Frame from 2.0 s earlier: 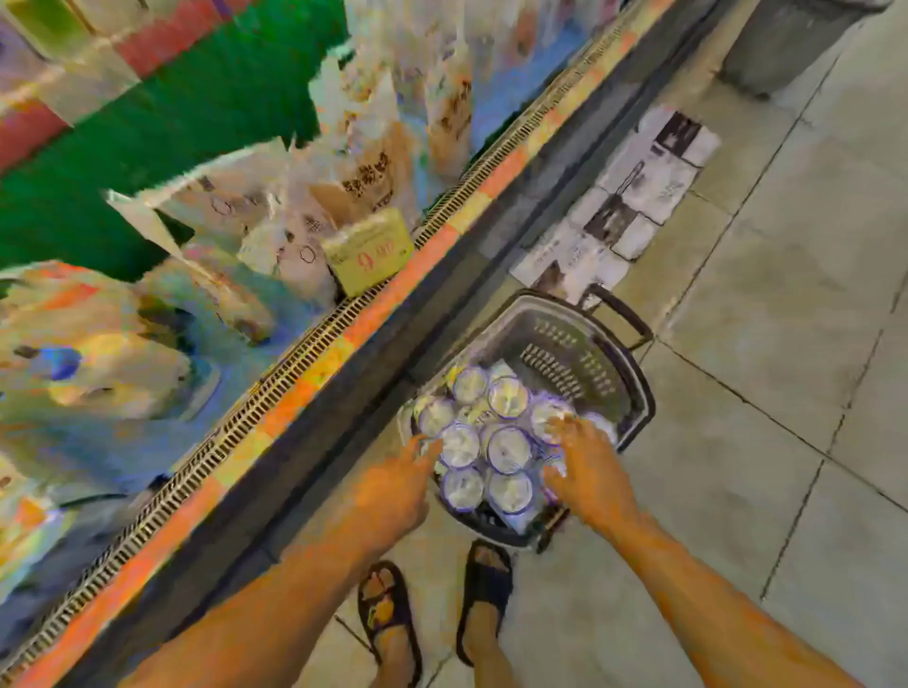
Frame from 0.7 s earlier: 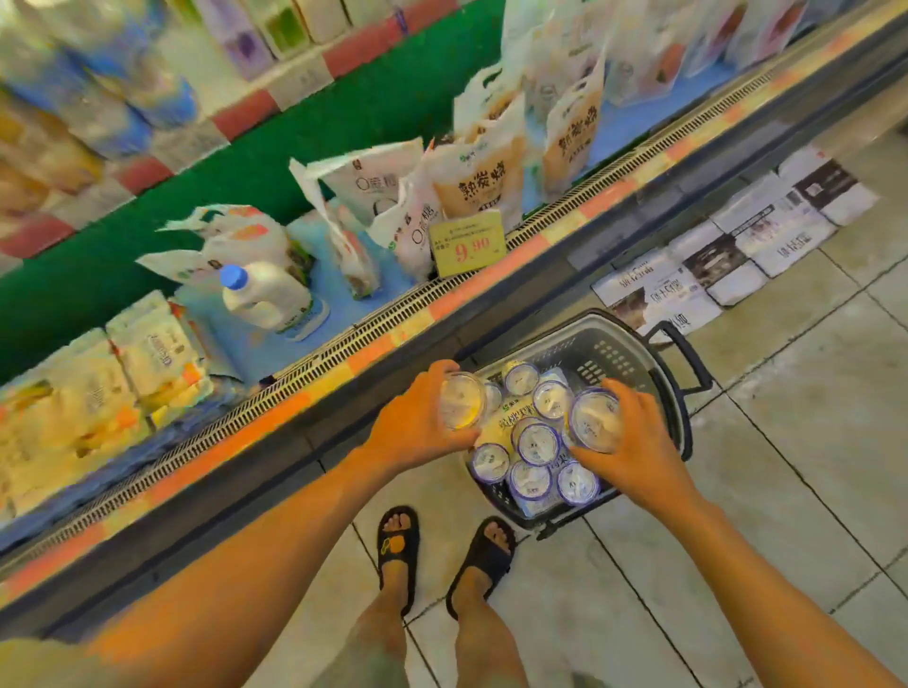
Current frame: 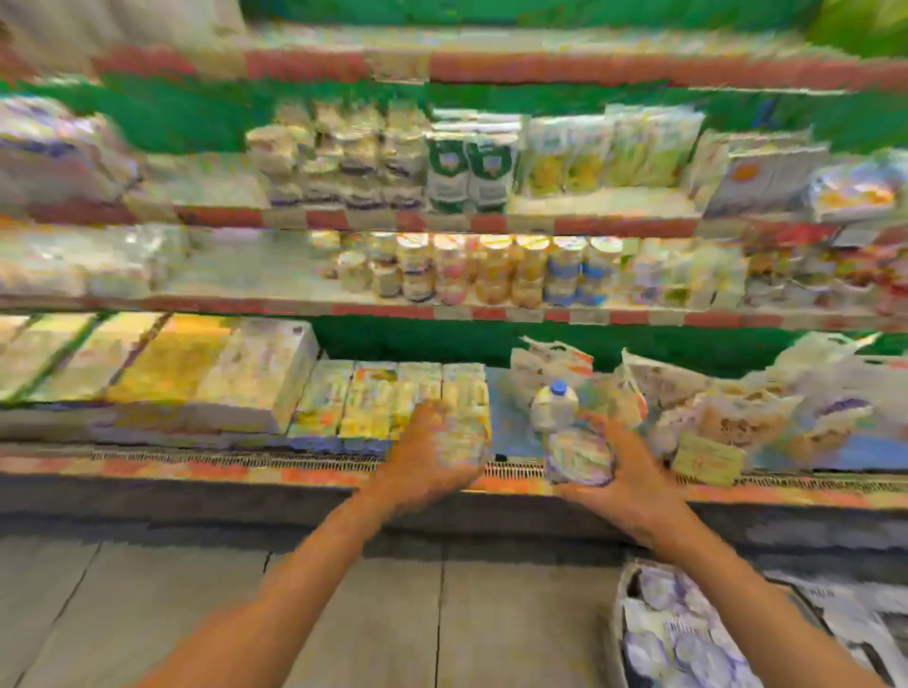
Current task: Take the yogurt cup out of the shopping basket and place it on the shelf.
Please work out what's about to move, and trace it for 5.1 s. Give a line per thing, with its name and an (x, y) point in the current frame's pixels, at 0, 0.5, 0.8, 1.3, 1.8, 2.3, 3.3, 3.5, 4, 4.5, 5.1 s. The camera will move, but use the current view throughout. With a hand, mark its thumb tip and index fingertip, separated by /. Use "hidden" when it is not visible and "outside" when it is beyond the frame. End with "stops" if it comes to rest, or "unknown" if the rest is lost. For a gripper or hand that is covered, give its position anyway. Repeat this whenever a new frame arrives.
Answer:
purple-rimmed yogurt cup: (458, 443) (125, 388) (52, 340) (103, 284) (183, 273) (185, 263) (199, 244) stops
purple-rimmed yogurt cup: (580, 455) (259, 369) (183, 328) (192, 276) (234, 275) (230, 266) (237, 245) stops
left hand: (477, 468)/(453, 419) (140, 419)/(116, 364) (66, 360)/(56, 325) (110, 293)/(108, 275) (189, 280)/(182, 268) (179, 279)/(184, 256) (190, 273)/(191, 251) (166, 291)/(173, 277) (55, 379)/(100, 368) (147, 543)/(202, 509) (419, 672)/(472, 638)
right hand: (553, 496)/(572, 425) (194, 415)/(255, 342) (138, 359)/(170, 310) (168, 292)/(177, 269) (199, 284)/(230, 264) (228, 275)/(224, 260) (223, 272)/(229, 252) (210, 290)/(216, 278) (113, 408)/(161, 395) (165, 660)/(228, 632) outside

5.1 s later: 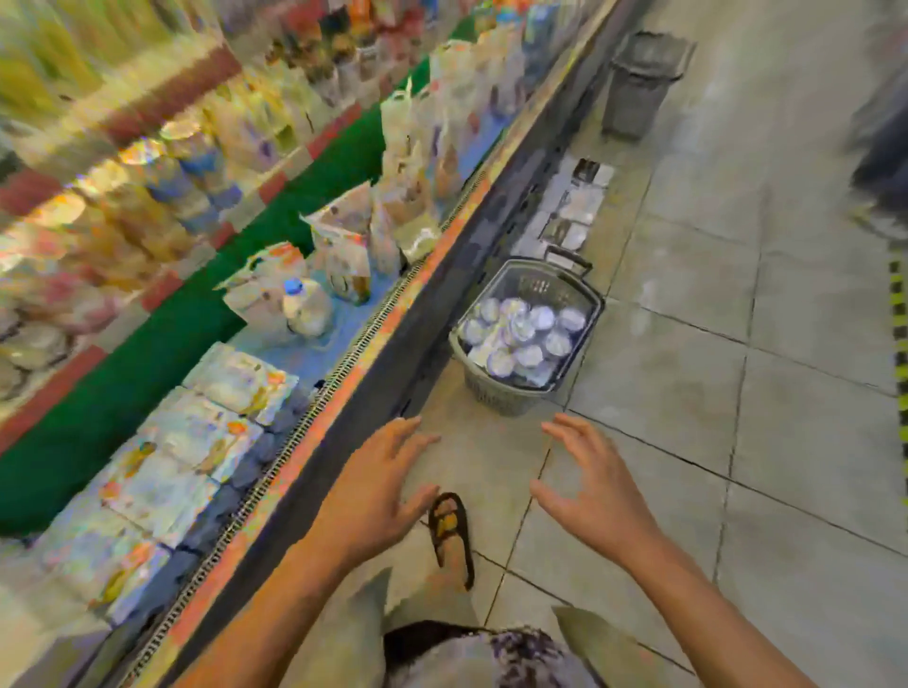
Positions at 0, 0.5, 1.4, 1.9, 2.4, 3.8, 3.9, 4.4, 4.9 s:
purple-rimmed yogurt cup: hidden (498, 362) (498, 362) (498, 362) (515, 305) outside outside outside outside
purple-rimmed yogurt cup: (572, 319) (572, 319) (572, 319) (575, 307) (576, 250) outside outside outside outside
left hand: (435, 490)/(435, 437) (513, 320)/(513, 297) (538, 339)/(530, 311) (539, 332)/(531, 307) (536, 287)/(511, 273) outside outside outside outside
right hand: (534, 486)/(539, 426) (576, 318)/(582, 299) (561, 320)/(571, 306) (565, 317)/(574, 300) (571, 264)/(569, 246) outside outside outside outside

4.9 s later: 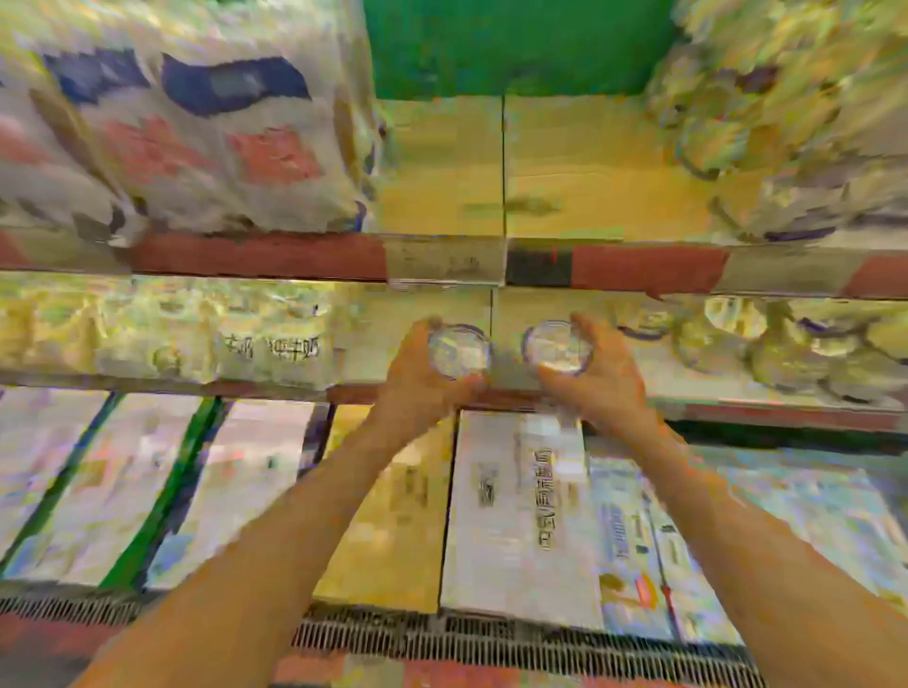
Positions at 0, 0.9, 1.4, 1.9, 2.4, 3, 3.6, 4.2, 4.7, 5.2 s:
purple-rimmed yogurt cup: (460, 353) (492, 300) (514, 306) (512, 281) (515, 270) (535, 296) (535, 296) hidden hidden hidden
purple-rimmed yogurt cup: (556, 349) (549, 313) (557, 302) (565, 298) (569, 277) (592, 296) (592, 296) hidden hidden hidden
left hand: (479, 382)/(442, 334) (490, 345)/(496, 291) (510, 324)/(502, 307) (507, 326)/(516, 266) (510, 316)/(519, 253) (503, 492)/(493, 431) outside unknown
right hand: (528, 367)/(565, 319) (543, 347)/(549, 294) (565, 325)/(559, 288) (540, 345)/(555, 280) (543, 328)/(557, 261) (610, 511)/(607, 465) unknown

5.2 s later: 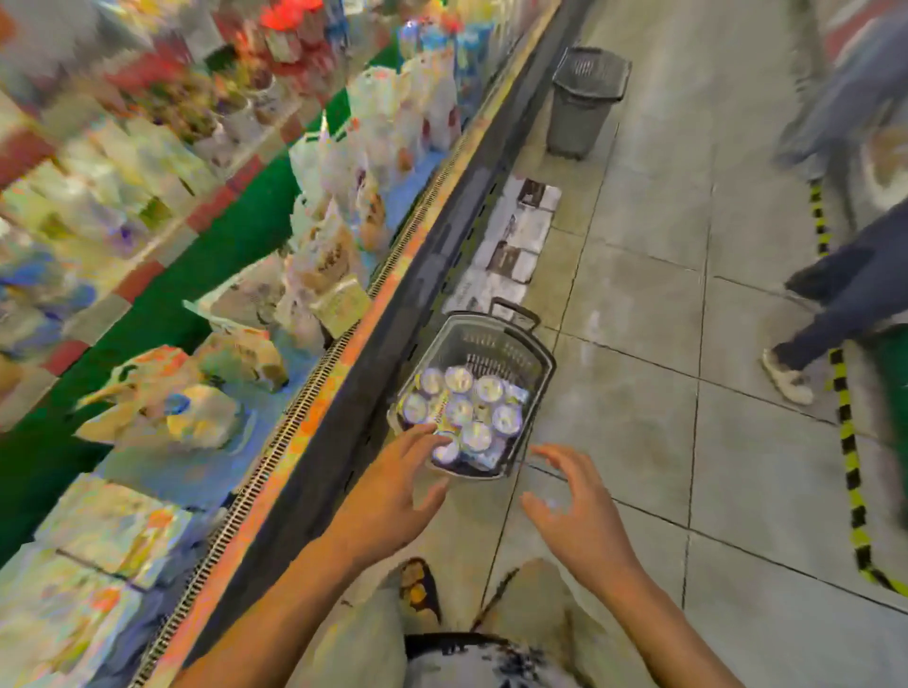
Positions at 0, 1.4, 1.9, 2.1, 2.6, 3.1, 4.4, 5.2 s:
purple-rimmed yogurt cup: (458, 379) (463, 377) (460, 346) (450, 325) (410, 342) (261, 561) hidden outside
purple-rimmed yogurt cup: (490, 389) (485, 388) (500, 349) (506, 330) (503, 321) (377, 454) hidden outside
left hand: (446, 484)/(449, 441) (472, 391)/(463, 365) (469, 362)/(460, 335) (459, 346)/(449, 317) (435, 362)/(407, 337) (306, 554)/(239, 529) unknown
right hand: (522, 501)/(529, 454) (484, 403)/(484, 375) (492, 369)/(504, 339) (497, 352)/(511, 324) (494, 352)/(497, 304) (389, 507)/(357, 414) unknown

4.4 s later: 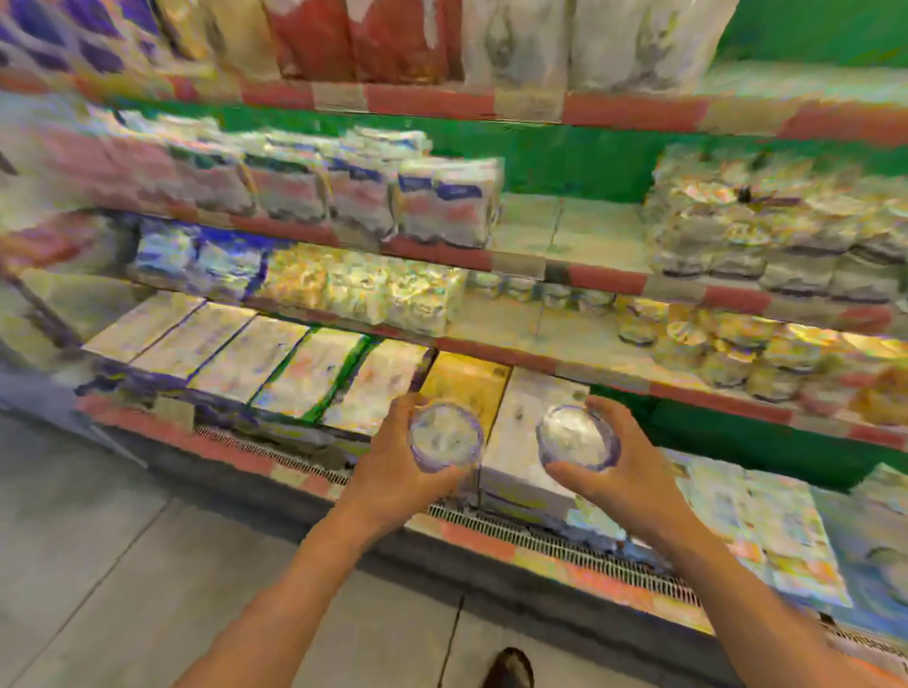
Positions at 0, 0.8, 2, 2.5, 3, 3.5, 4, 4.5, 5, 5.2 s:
purple-rimmed yogurt cup: (445, 437) (467, 328) (480, 300) stops
purple-rimmed yogurt cup: (576, 438) (514, 324) (516, 306) stops
left hand: (471, 473)/(434, 404) (478, 341)/(462, 309) (476, 331)/(482, 300) (475, 335)/(480, 306) (431, 400)/(444, 387) (492, 658)/(511, 634) outside outside outside outside
right hand: (549, 471)/(581, 403) (492, 336)/(512, 314) (507, 331)/(513, 301) (516, 329)/(520, 308) (510, 429)/(521, 419) outside outside outside outside outside

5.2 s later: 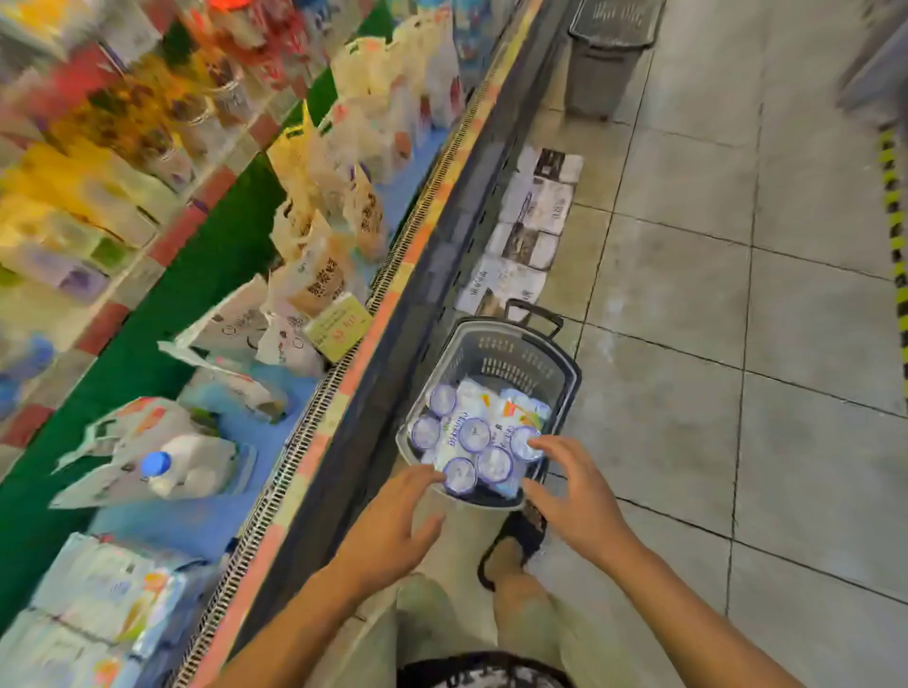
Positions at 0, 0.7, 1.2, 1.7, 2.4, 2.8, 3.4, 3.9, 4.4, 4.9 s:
purple-rimmed yogurt cup: (474, 434) (474, 434) (479, 435) (473, 411) (391, 392) (328, 575) outside hidden hidden outside
purple-rimmed yogurt cup: (526, 444) (526, 444) (522, 441) (527, 421) (504, 396) (472, 497) outside outside hidden outside
left hand: (443, 517)/(446, 479) (463, 441)/(482, 415) (477, 454)/(490, 419) (477, 430)/(475, 389) (415, 415)/(392, 358) (371, 602)/(312, 536) outside unknown
right hand: (523, 486)/(528, 452) (526, 456)/(522, 418) (511, 455)/(518, 421) (512, 436)/(526, 402) (481, 441)/(500, 364) (476, 583)/(457, 462) outside unknown

